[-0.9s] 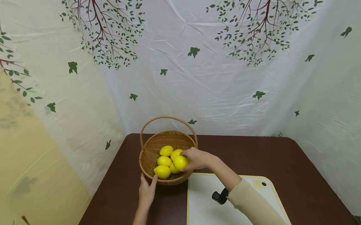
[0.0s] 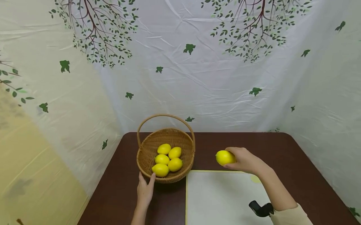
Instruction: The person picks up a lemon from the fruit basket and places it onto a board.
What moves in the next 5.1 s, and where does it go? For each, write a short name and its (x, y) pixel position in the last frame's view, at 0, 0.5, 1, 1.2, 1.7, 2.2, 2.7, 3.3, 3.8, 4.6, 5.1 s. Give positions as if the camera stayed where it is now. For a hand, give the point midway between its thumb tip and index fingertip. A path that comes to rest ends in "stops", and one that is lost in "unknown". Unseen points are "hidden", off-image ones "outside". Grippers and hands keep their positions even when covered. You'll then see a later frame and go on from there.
yellow lemon: (226, 158) (241, 169) (248, 181) (249, 185) stops
right hand: (229, 160) (245, 169) (251, 180) (252, 183) (254, 186) (254, 185) (254, 186) (253, 185) (253, 185) (251, 176) (233, 164)

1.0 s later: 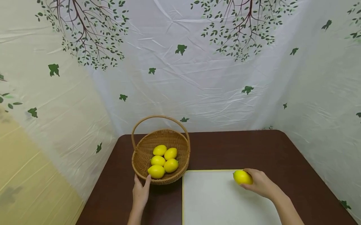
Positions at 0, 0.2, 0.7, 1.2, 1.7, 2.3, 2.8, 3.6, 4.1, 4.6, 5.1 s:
yellow lemon: (243, 178) (244, 182) stops
right hand: (246, 177) (247, 180) (249, 183) (249, 182) (249, 183) (248, 182) (248, 182) (245, 174) (228, 162) (210, 158) (185, 160)

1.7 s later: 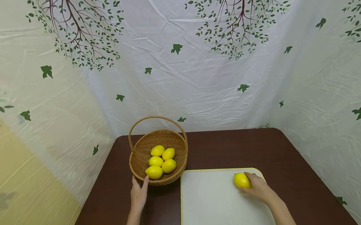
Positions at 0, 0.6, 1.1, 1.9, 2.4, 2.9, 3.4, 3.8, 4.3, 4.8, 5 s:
right hand: (246, 179) (246, 178) (246, 178) (243, 170) (226, 159) (208, 156) (183, 158) (175, 159) (172, 164) (174, 165) (176, 165)

